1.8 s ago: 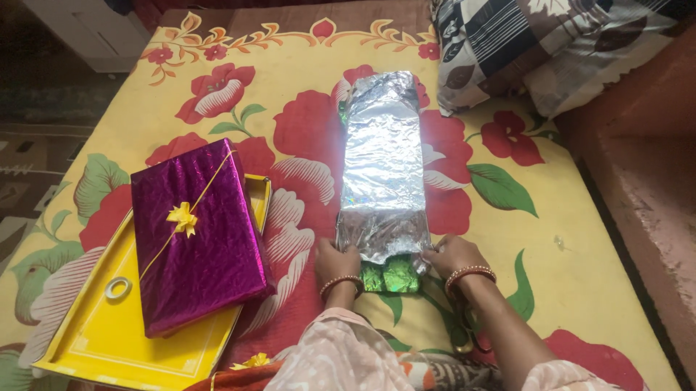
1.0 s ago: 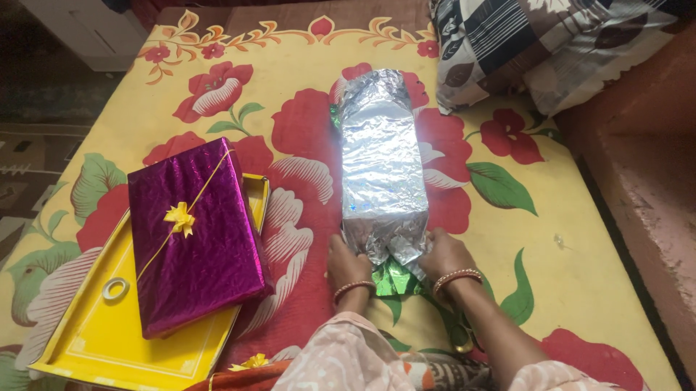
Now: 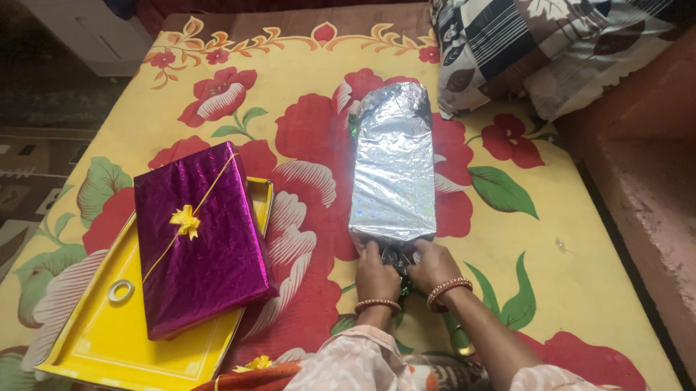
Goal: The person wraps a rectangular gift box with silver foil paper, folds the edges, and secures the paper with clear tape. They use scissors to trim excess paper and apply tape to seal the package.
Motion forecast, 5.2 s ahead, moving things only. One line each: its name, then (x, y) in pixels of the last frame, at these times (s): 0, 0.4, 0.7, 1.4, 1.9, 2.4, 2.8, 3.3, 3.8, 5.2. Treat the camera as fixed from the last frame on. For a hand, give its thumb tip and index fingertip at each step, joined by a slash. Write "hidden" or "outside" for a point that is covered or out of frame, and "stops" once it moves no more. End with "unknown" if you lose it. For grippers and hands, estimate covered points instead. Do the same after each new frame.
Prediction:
box wrapped in silver foil: (394, 178) (396, 178) (398, 178) (396, 178) (394, 176) (394, 176) (396, 176) (382, 188) (383, 186) (390, 186)
left hand: (385, 262)/(380, 248) (393, 273)/(389, 261) (397, 278)/(391, 268) (401, 274)/(402, 258) (392, 273)/(398, 262) (392, 270)/(388, 254) (401, 294)/(390, 261) (402, 268)/(398, 262) (388, 259)/(390, 248) (379, 243)/(376, 239)
right hand: (413, 264)/(409, 251) (402, 281)/(407, 263) (404, 289)/(405, 263) (405, 288)/(408, 263) (426, 269)/(422, 260) (415, 276)/(405, 266) (419, 277)/(411, 265) (417, 275)/(413, 264) (423, 251)/(422, 241) (417, 243)/(421, 240)

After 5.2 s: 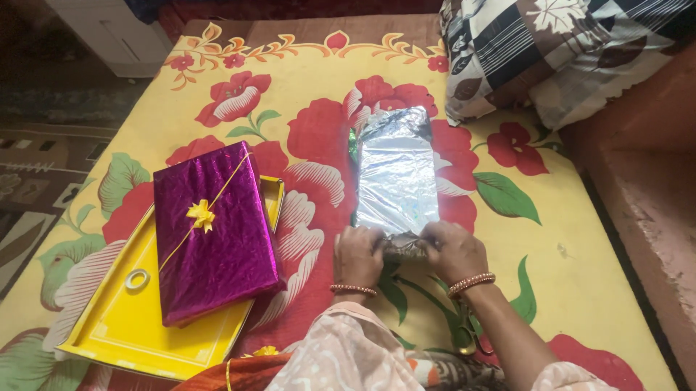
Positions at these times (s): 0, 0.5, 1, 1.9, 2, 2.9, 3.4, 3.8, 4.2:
roll of clear tape: hidden hidden hidden hidden hidden (427, 222) (425, 237) (422, 251) (423, 245)
left hand: (385, 241)/(382, 238) (393, 247)/(381, 242) (374, 233)/(381, 227) (403, 258)/(414, 248) (403, 259)/(416, 247) (418, 230)/(419, 221) (424, 241)/(434, 233) (412, 245)/(421, 234) (412, 240)/(418, 228)
right hand: (421, 243)/(425, 239) (418, 250)/(427, 245) (421, 250)/(419, 249) (442, 210)/(438, 224) (440, 210)/(437, 226) (436, 209)/(422, 212) (436, 225)/(415, 233) (437, 242)/(421, 252) (433, 239)/(423, 252)

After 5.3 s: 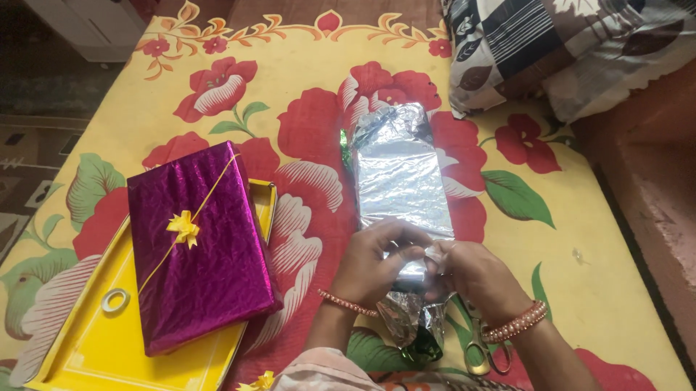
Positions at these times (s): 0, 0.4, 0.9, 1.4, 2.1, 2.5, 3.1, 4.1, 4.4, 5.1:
roll of clear tape: (434, 256) (431, 252) (418, 234) (422, 241) (426, 255) (427, 252) (427, 244) (427, 245) (432, 250) (424, 247)
left hand: (420, 253)/(425, 244) (415, 245)/(419, 237) (410, 231)/(420, 216) (410, 232)/(411, 230) (412, 251)/(417, 251) (411, 254)/(414, 251) (425, 243)/(426, 234) (411, 231)/(416, 226) (428, 250)/(431, 237) (417, 247)/(419, 226)
right hand: (445, 248)/(431, 264) (442, 258)/(430, 267) (439, 243)/(420, 247) (434, 252)/(419, 245) (436, 250)/(430, 246) (438, 247)/(429, 243) (436, 239)/(424, 245) (445, 243)/(426, 253) (443, 248)/(420, 252) (444, 241)/(426, 256)

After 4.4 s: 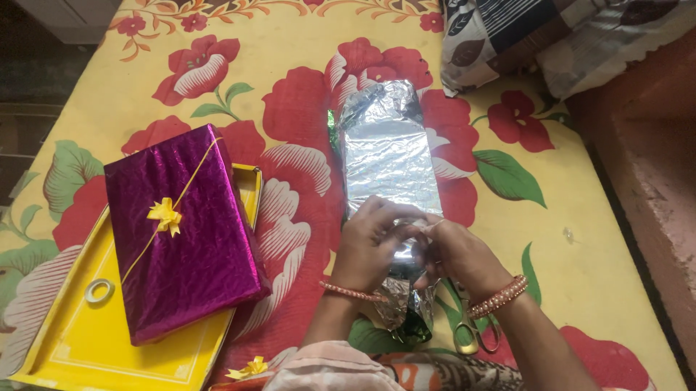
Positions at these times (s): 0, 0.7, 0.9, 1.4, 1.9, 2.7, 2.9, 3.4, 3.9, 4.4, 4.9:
roll of clear tape: (421, 228) (413, 225) (419, 224) (416, 228) (418, 226) (407, 225) (409, 226) (411, 230) (422, 236) (462, 317) (431, 319)
left hand: (416, 228)/(419, 214) (405, 225)/(407, 204) (407, 226)/(412, 213) (402, 221)/(404, 213) (407, 226)/(410, 217) (395, 216)/(401, 210) (397, 217)/(403, 213) (404, 222)/(410, 222) (403, 225)/(407, 228) (385, 294)/(380, 285) (396, 335)/(400, 270)
right hand: (432, 225)/(409, 231) (433, 219)/(415, 234) (433, 222)/(413, 230) (432, 220)/(417, 236) (432, 224)/(424, 243) (430, 231)/(416, 220) (426, 228)/(420, 211) (433, 219)/(435, 215) (441, 218)/(440, 214) (466, 293)/(467, 293) (433, 303)/(432, 293)

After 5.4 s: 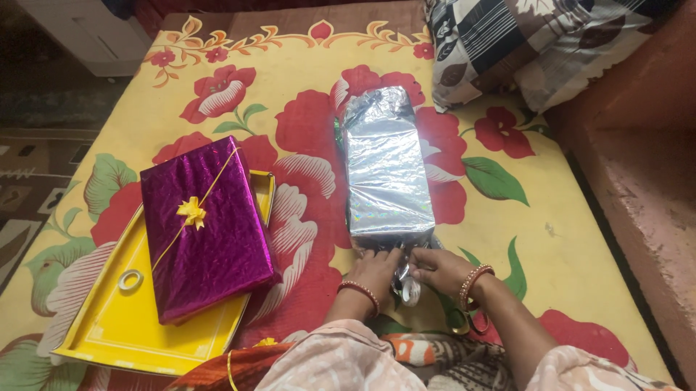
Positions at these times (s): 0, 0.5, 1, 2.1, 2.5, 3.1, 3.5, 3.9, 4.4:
box wrapped in silver foil: (387, 175) (387, 178) (389, 179) (383, 182) (381, 184) (377, 187) (379, 186) (382, 184) (385, 185)
roll of clear tape: (410, 289) (412, 280) (427, 280) (424, 280) (426, 265) (414, 268) (417, 270) stops
left hand: (386, 298)/(398, 256) (392, 263)/(397, 255) (392, 264)/(395, 260) (385, 240)/(386, 238) (392, 240)/(392, 240) (395, 235)/(388, 234) (375, 221)/(369, 230) (386, 234)/(375, 237) (397, 240)/(385, 239)
right hand: (412, 273)/(417, 273) (417, 263)/(421, 261) (430, 264)/(419, 249) (429, 264)/(423, 253) (434, 251)/(428, 240) (424, 257)/(414, 241) (424, 257)/(408, 240) (424, 257)/(417, 246) (426, 257)/(412, 238)

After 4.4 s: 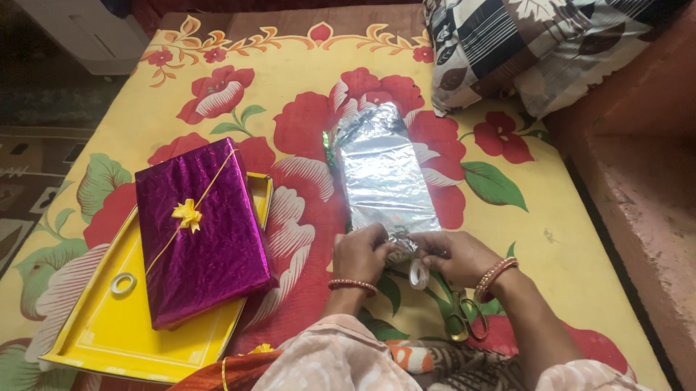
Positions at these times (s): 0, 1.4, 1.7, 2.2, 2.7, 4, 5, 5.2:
roll of clear tape: (419, 274) (409, 266) (414, 245) (421, 240) (434, 228) hidden hidden hidden
left hand: (396, 244)/(383, 243) (386, 224)/(380, 224) (420, 243)/(404, 234) (403, 247)/(399, 239) (404, 241)/(401, 227) (425, 226)/(420, 220) (420, 225)/(416, 216) (419, 225)/(415, 216)
right hand: (425, 261)/(411, 242) (418, 251)/(417, 251) (421, 240)/(421, 245) (433, 228)/(422, 231) (447, 216)/(435, 221) (460, 215)/(456, 220) (446, 225)/(446, 221) (442, 239)/(449, 225)

